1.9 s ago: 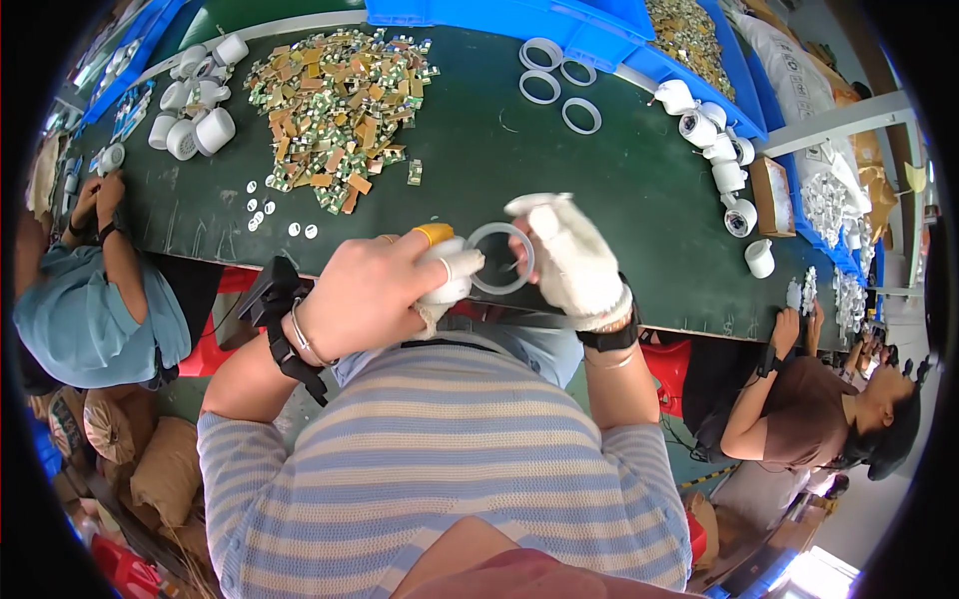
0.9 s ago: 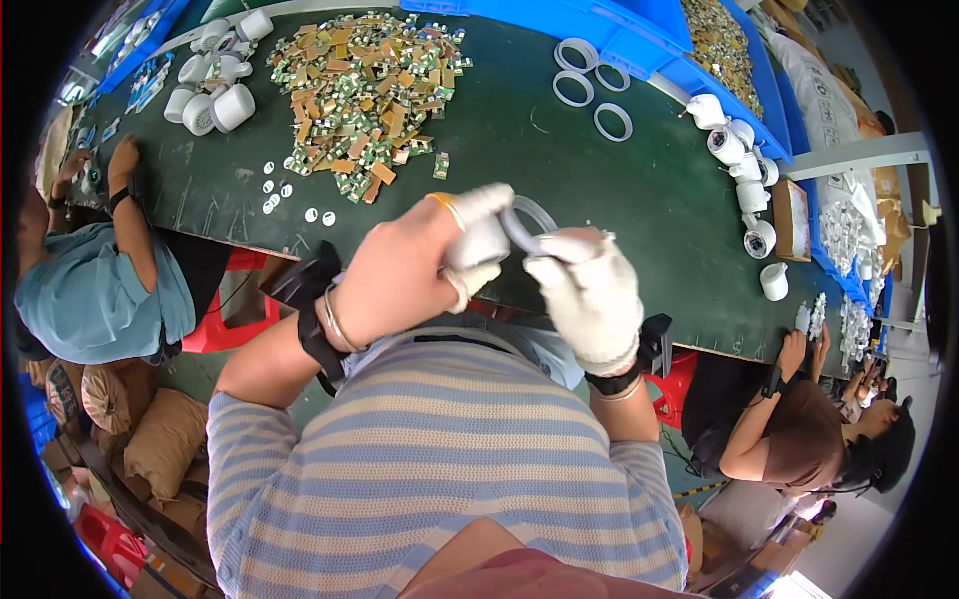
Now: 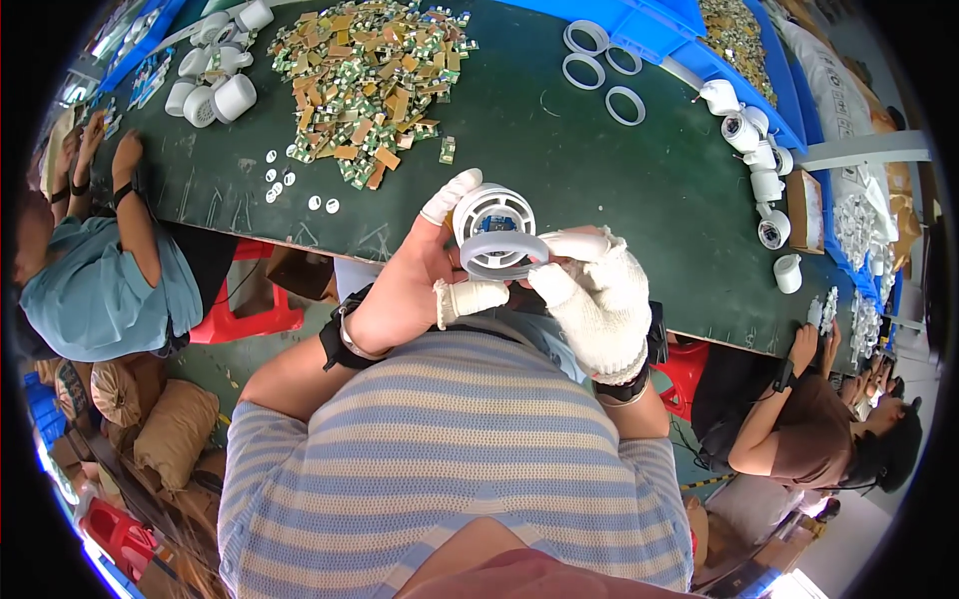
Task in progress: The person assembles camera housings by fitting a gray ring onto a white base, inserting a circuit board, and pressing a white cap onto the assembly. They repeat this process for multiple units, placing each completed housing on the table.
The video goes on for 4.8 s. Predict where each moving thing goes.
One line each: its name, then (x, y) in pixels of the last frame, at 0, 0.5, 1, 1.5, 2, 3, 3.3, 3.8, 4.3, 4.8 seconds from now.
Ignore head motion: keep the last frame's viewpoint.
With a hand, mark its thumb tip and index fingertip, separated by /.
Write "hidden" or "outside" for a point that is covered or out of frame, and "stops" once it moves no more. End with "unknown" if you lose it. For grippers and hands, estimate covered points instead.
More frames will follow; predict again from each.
white cylindrical housing: (493, 223) (505, 267) (600, 235) (609, 215) (569, 260) (540, 264) (531, 268) (521, 270) (476, 272) (163, 151)
gray plastic ring: (503, 255) (513, 282) (591, 230) (598, 201) hidden hidden hidden hidden hidden hidden
small circuit board: hidden hidden hidden (456, 166) (503, 252) (503, 270) (503, 284) (499, 278) (462, 258) hidden
left hand: (497, 303)/(472, 174) (508, 320)/(520, 238) (473, 203)/(484, 147) (467, 188)/(460, 169) (490, 264)/(489, 239) (491, 276)/(497, 257) (490, 288)/(498, 271) (485, 282)/(490, 264) (454, 276)/(455, 247) (298, 167)/(250, 108)
right hand: (532, 277)/(542, 247) (479, 288)/(504, 228) (581, 201)/(587, 191) (558, 237)/(561, 230) (523, 264)/(532, 260) (520, 277)/(528, 264) (523, 292)/(527, 276) (513, 290)/(525, 271) (510, 280)/(514, 244) (736, 155)/(750, 158)

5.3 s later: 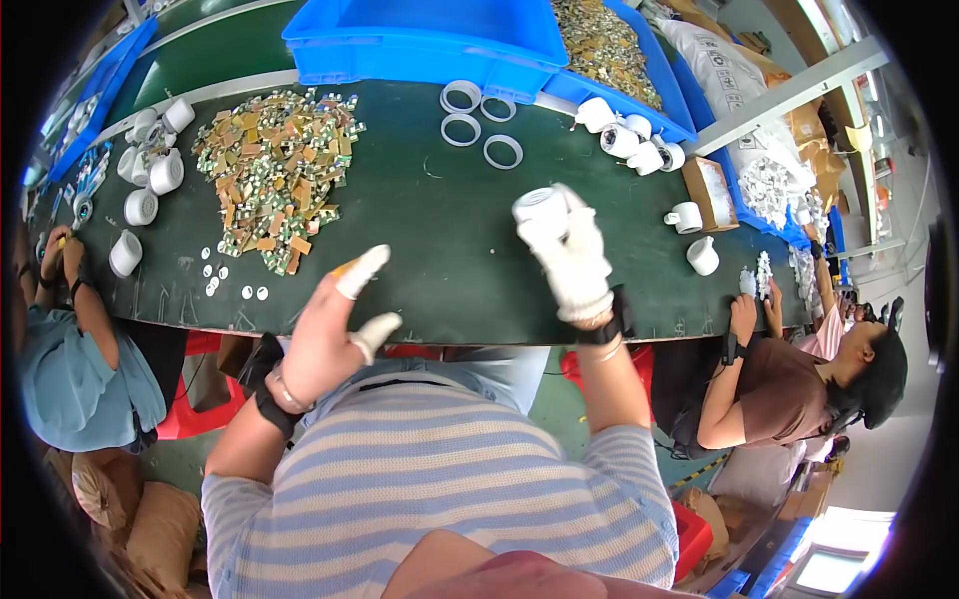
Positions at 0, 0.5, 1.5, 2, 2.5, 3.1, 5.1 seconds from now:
white cylindrical housing: (541, 213) (355, 288) (375, 285) (381, 297) (439, 282) (468, 242) (419, 313)
gray plastic ring: (503, 151) (495, 159) (397, 309) (409, 313) (461, 288) (478, 233) hidden
small circuit board: hidden hidden hidden hidden hidden (316, 233) (411, 333)
left hand: (388, 326)/(378, 252) (382, 308)/(355, 235) (409, 354)/(376, 247) (423, 351)/(409, 272) (382, 316)/(355, 247) (316, 235)/(311, 221) (402, 339)/(404, 321)
right hand: (521, 234)/(545, 190) (486, 174)/(494, 165) (441, 318)/(433, 300) (409, 322)/(422, 260) (451, 251)/(455, 247) (456, 274)/(458, 262) (425, 330)/(428, 320)

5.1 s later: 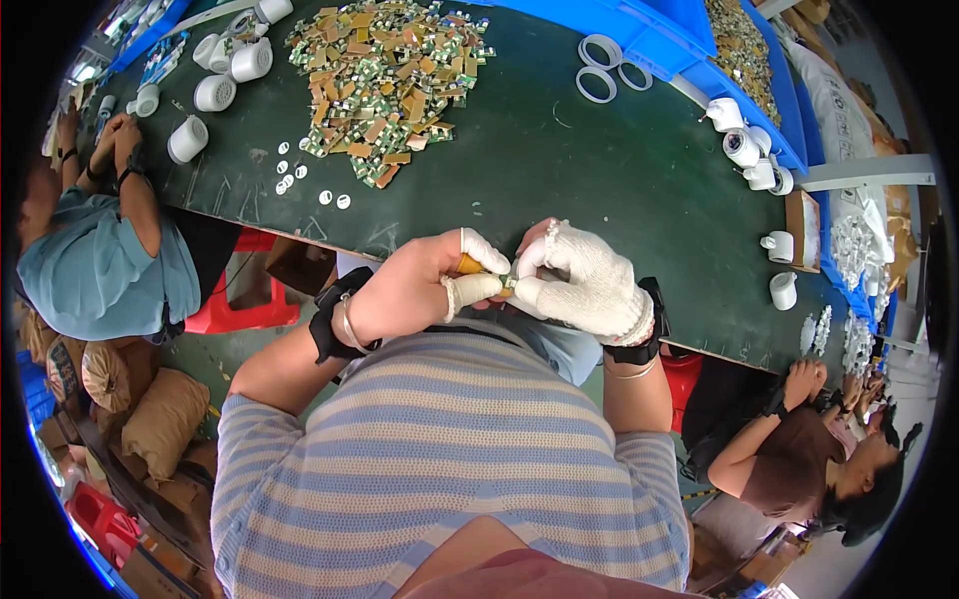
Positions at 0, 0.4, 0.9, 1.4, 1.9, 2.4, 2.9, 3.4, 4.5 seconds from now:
white cylindrical housing: (542, 270) (536, 279) (533, 285) (529, 282) (529, 284) (530, 284) (529, 284) (529, 266) (522, 259)
small circuit board: (506, 285) (506, 286) (499, 280) (500, 273) (503, 267) (499, 263) (502, 259) (505, 263) (499, 272)
left hand: (494, 288)/(500, 269) (494, 290)/(504, 273) (485, 278)/(495, 262) (482, 279)/(489, 261) (487, 278)/(494, 256) (486, 279)/(496, 254) (484, 271)/(491, 250) (486, 277)/(495, 254) (484, 283)/(489, 267)
right hand: (523, 285)/(530, 275) (519, 296)/(525, 284) (512, 288)/(519, 270) (508, 284)/(520, 268) (521, 276)/(524, 259) (520, 267)/(527, 256) (524, 263)/(526, 254) (525, 266)/(531, 255) (509, 283)/(518, 270)

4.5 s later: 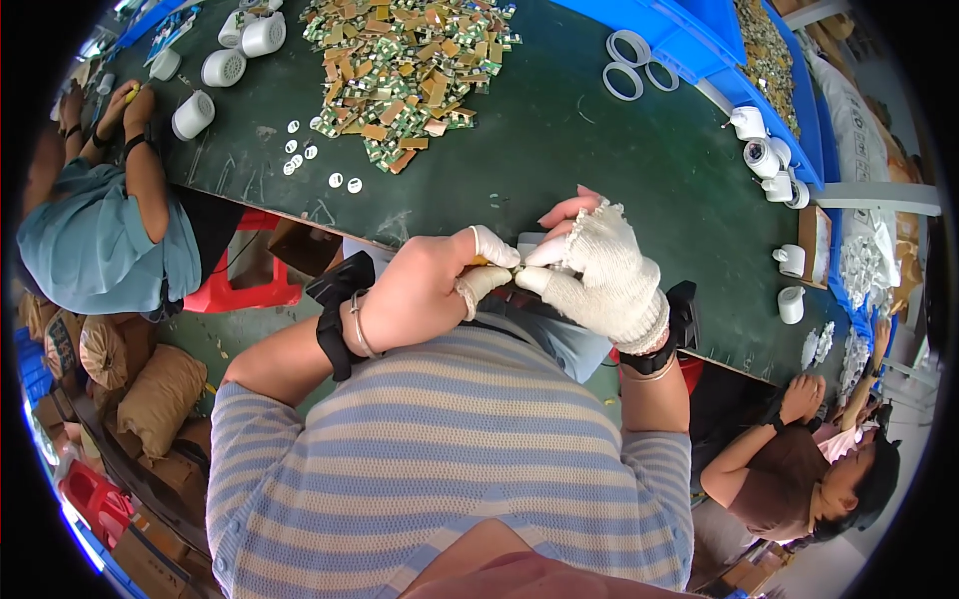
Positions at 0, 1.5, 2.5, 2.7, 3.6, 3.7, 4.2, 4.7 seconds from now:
white cylindrical housing: (536, 255) (223, 75) stops
white cylindrical housing: (761, 157) (766, 160) (474, 224) (470, 238) (516, 215) (531, 212) (535, 220) (527, 232)
gray plastic ring: (622, 81) (622, 81) (574, 147) (570, 210) (587, 227) (550, 258) (528, 255) (519, 241)
left hand: (499, 279)/(505, 263) (365, 135)/(336, 60) (419, 218)/(453, 149) (457, 264)/(463, 179) (496, 225)/(508, 166) (499, 243)/(506, 159) (518, 303)/(505, 164) (515, 294)/(508, 174)
right hand: (526, 282)/(536, 268) (751, 149)/(777, 159) (589, 176)/(594, 168) (605, 230)/(585, 217) (595, 273)/(600, 248) (579, 284)/(577, 258) (562, 279)/(556, 253) (561, 261)/(573, 219)

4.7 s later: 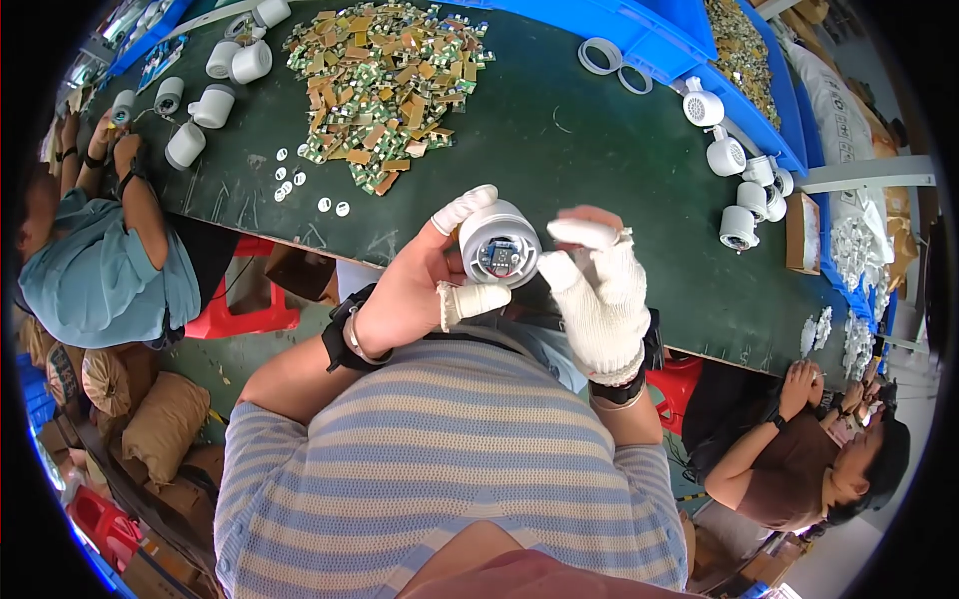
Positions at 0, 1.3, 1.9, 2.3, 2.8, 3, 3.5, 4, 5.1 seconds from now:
white cylindrical housing: (499, 244) (595, 208) (552, 276) (551, 273) (541, 270) (539, 270) (541, 270) (529, 266) (348, 221)
gray plastic ring: (501, 253) (600, 199) hidden hidden hidden hidden hidden hidden (365, 228)
small circuit board: hidden (449, 179) (493, 232) (496, 256) (501, 272) (506, 275) (510, 278) (507, 288) (289, 195)
left hand: (501, 305)/(488, 190) (430, 180)/(443, 155) (481, 241)/(489, 217) (486, 270)/(495, 245) (485, 282)/(490, 263) (491, 284)/(495, 264) (496, 287)/(502, 268) (490, 295)/(493, 279) (299, 181)/(293, 165)
right hand: (542, 269)/(552, 229) (565, 240)/(571, 235) (529, 275)/(536, 272) (526, 274)/(531, 263) (525, 277)/(531, 265) (529, 279)/(533, 268) (528, 283)/(533, 268) (516, 296)/(524, 282) (528, 270)/(529, 232)

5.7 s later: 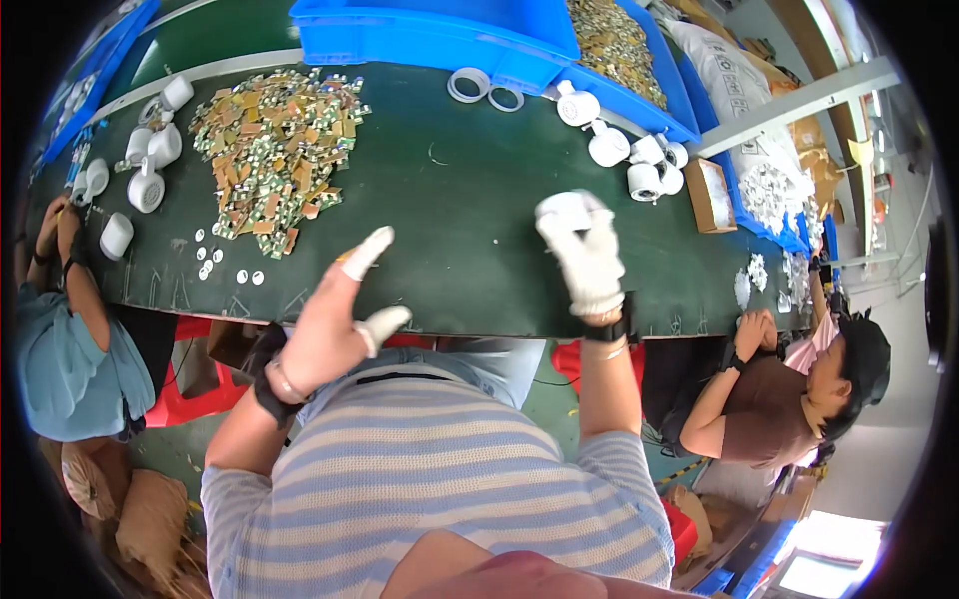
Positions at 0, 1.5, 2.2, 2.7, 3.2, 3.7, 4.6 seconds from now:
white cylindrical housing: (563, 216) (378, 318) (374, 298) (374, 295) (389, 264) (387, 266) (381, 271)
gray plastic ring: (506, 99) (423, 323) (408, 263) (408, 263) (400, 289) stops
left hand: (400, 319)/(381, 232) (376, 343)/(408, 300) (372, 325)/(397, 278) (377, 324)/(395, 273) (393, 329)/(378, 227) (403, 339)/(374, 231) (407, 340)/(368, 232)
right hand: (546, 227)/(568, 196) (432, 288)/(413, 281) (426, 318)/(420, 304) (430, 314)/(418, 291) (430, 311)/(427, 292) (431, 316)/(432, 282) (428, 315)/(430, 284)

